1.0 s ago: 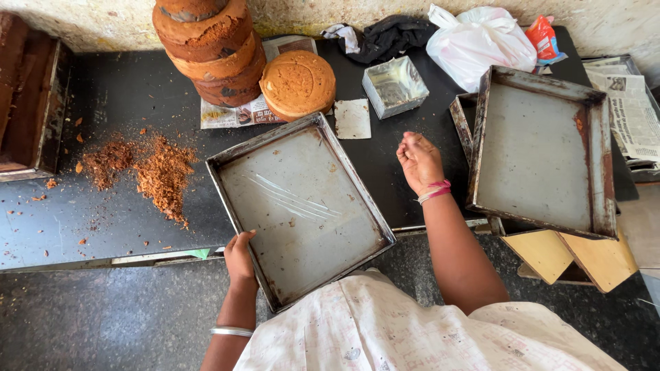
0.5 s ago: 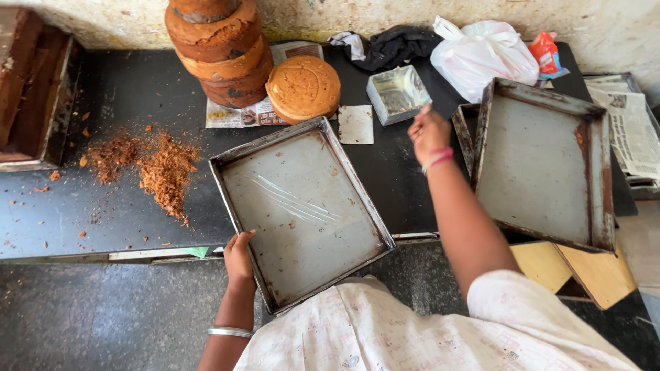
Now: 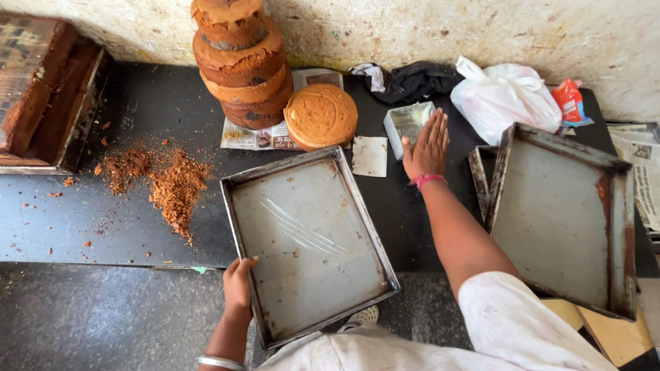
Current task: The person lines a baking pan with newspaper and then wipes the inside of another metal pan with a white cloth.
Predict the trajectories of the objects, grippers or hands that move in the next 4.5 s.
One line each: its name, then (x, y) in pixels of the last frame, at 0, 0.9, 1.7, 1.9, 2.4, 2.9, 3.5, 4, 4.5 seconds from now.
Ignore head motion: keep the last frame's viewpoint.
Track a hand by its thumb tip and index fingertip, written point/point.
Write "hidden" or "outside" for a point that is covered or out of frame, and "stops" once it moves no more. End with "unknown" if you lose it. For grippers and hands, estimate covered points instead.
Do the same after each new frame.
metal baking pan with white grease streaks: (308, 245) (319, 245) (288, 218) stops
sheet of newspaper: (643, 177) (643, 177) (643, 177) (643, 177) (643, 177) (643, 177) outside (611, 166) (344, 249)
left hand: (252, 260)/(258, 259) (272, 265)/(268, 280) (317, 254)/(308, 249) (474, 289)/(478, 262) outside outside (631, 337)/(602, 317) outside outside
right hand: (406, 137)/(436, 113) (392, 261)/(409, 235) (502, 296)/(503, 272) (612, 311)/(608, 288) outside outside outside (650, 290)/(649, 256) (348, 341)/(334, 319)

